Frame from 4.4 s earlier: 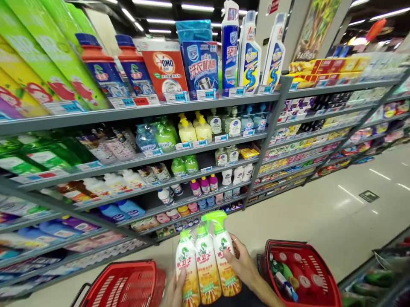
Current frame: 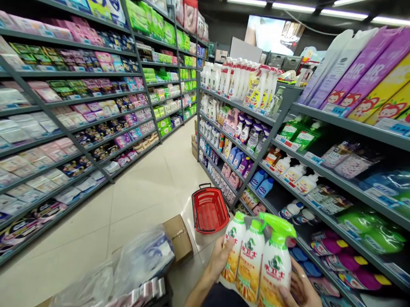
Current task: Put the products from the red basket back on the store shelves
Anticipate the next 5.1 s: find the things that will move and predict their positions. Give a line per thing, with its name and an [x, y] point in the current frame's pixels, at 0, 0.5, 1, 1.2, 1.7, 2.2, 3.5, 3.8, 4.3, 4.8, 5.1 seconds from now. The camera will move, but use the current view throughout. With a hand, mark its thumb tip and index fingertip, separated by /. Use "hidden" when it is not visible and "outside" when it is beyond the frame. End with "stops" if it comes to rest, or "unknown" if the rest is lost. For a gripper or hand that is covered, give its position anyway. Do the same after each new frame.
three-pack of green-capped spray cleaner: [251, 258] [251, 237] [231, 181] [229, 165] [213, 134] [203, 121] [217, 111] [218, 114] stops
right hand: [279, 277]/[286, 253] [270, 237]/[275, 226] [244, 172]/[241, 173] [240, 156]/[237, 158] [223, 128]/[224, 129] [208, 114]/[211, 117] [216, 105]/[218, 108] [218, 108]/[220, 111] [221, 112]/[224, 112] stops

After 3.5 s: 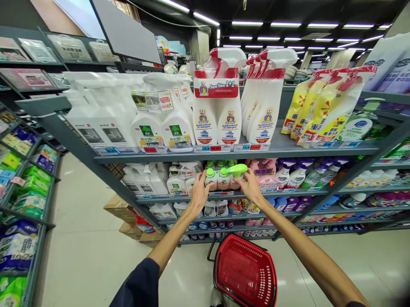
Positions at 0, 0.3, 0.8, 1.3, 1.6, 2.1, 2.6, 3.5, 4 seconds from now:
left hand: [211, 181]/[209, 170] [212, 181]/[210, 173] [213, 181]/[210, 170] [213, 180]/[211, 171] [214, 181]/[209, 172] [217, 173]/[215, 170] [215, 175]/[212, 171] [211, 172]/[212, 171] [216, 197]/[217, 192]
right hand: [236, 176]/[237, 177] [234, 176]/[236, 176] [233, 175]/[235, 171] [234, 176]/[235, 171] [234, 178]/[235, 172] [236, 174]/[236, 171] [232, 175]/[234, 170] [232, 169]/[233, 162] [232, 196]/[232, 194]

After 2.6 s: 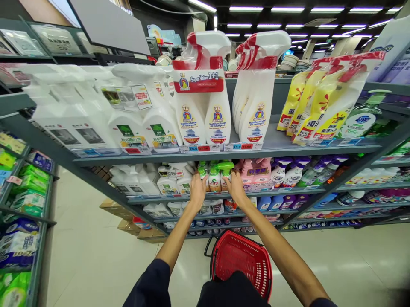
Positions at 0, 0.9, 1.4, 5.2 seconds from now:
left hand: [207, 176]/[203, 171] [202, 173]/[204, 172] [208, 198]/[210, 192] unknown
right hand: [225, 176]/[227, 170] [224, 169]/[225, 162] [226, 197]/[226, 194] unknown

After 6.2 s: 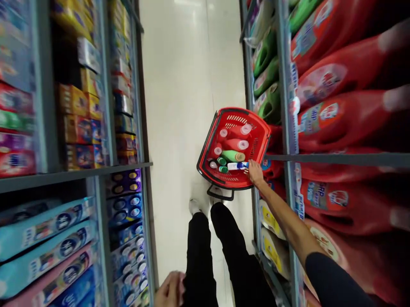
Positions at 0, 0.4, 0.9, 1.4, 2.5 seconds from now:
white bottle with blue cap: [238, 165] [243, 174] hidden hidden hidden
left hand: [180, 270]/[186, 277] [202, 260]/[209, 266] unknown
right hand: [248, 171]/[248, 161] [245, 177]/[247, 174] unknown

